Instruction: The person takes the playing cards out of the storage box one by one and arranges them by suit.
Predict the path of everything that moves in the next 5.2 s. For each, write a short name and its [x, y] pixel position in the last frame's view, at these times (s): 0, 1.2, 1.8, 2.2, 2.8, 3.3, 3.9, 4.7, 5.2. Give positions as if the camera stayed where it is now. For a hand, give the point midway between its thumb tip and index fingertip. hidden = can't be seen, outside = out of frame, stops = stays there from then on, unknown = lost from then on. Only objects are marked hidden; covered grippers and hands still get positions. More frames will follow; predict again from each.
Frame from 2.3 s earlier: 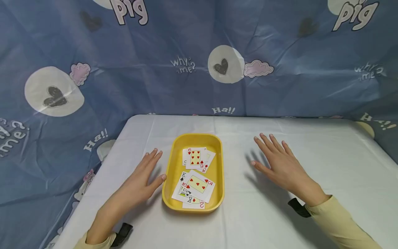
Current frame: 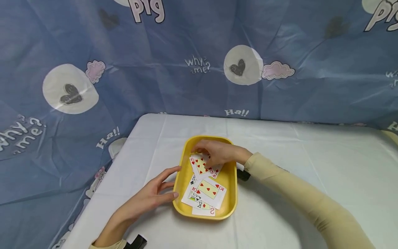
six of hearts playing card: [201, 167] [200, 161] [206, 149] [230, 145] [253, 157] [252, 161] stops
right hand: [194, 160] [191, 158] [201, 143] [225, 139] [246, 151] [248, 157] [243, 146] [197, 152] [193, 156]

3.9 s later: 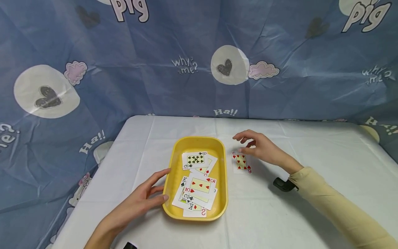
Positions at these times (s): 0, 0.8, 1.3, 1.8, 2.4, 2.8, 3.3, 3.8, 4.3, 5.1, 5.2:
nine of clubs playing card: [195, 160] [195, 160] [192, 160] [191, 169] [190, 168] [190, 162] [188, 143] [201, 131] [233, 132] [266, 159] [265, 160]
right hand: [232, 145] [187, 154] [183, 158] [185, 166] [184, 166] [183, 155] [187, 135] [204, 124] [233, 125] [261, 153] [262, 155]

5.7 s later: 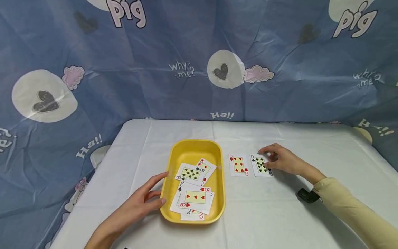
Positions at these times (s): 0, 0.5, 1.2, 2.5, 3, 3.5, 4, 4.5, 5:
eight of spades playing card: [190, 174] [190, 174] [190, 174] [188, 174] [188, 168] [187, 166] [191, 157] [206, 156] [225, 151]
right hand: [257, 159] [246, 151] [199, 158] [181, 174] [180, 167] [181, 158] [189, 148] [205, 147] [224, 142]

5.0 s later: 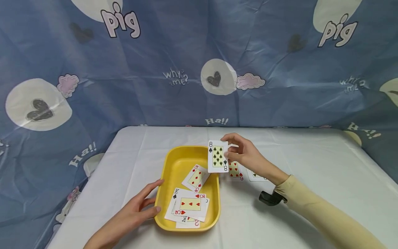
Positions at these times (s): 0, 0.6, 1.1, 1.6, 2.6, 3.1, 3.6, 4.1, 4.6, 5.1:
eight of spades playing card: [218, 156] [251, 157] [273, 161] [279, 168] [278, 168] stops
three of diamonds playing card: [196, 178] [196, 178] [196, 178] [196, 178] [196, 178] [196, 178] [196, 178] [196, 178] [190, 175] [187, 176]
right hand: [219, 147] [250, 149] [271, 153] [275, 162] [273, 163] [260, 152] [230, 156] [194, 169] [184, 180] [180, 181]

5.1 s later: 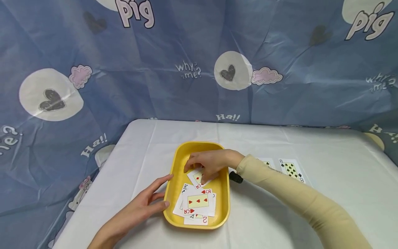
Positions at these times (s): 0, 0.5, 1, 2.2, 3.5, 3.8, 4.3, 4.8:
three of diamonds playing card: [200, 176] [200, 173] [201, 169] [209, 165] [285, 154] [306, 155] [320, 168] [321, 172]
right hand: [189, 179] [187, 176] [186, 166] [201, 155] [277, 143] [296, 145] [310, 156] [309, 163]

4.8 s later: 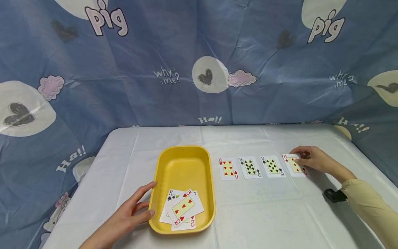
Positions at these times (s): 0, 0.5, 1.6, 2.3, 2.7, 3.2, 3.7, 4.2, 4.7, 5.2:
three of hearts playing card: [183, 206] [183, 206] [183, 206] [182, 209] [180, 211] [176, 194] [183, 176] [191, 175] [207, 162] [232, 167]
left hand: [154, 195] [154, 195] [154, 195] [153, 194] [155, 199] [155, 199] [161, 192] [162, 197] [162, 198] [160, 194]
right hand: [288, 158] [282, 151] [185, 174] [167, 210] [170, 212] [163, 193] [175, 171] [188, 166] [205, 155] [230, 159]

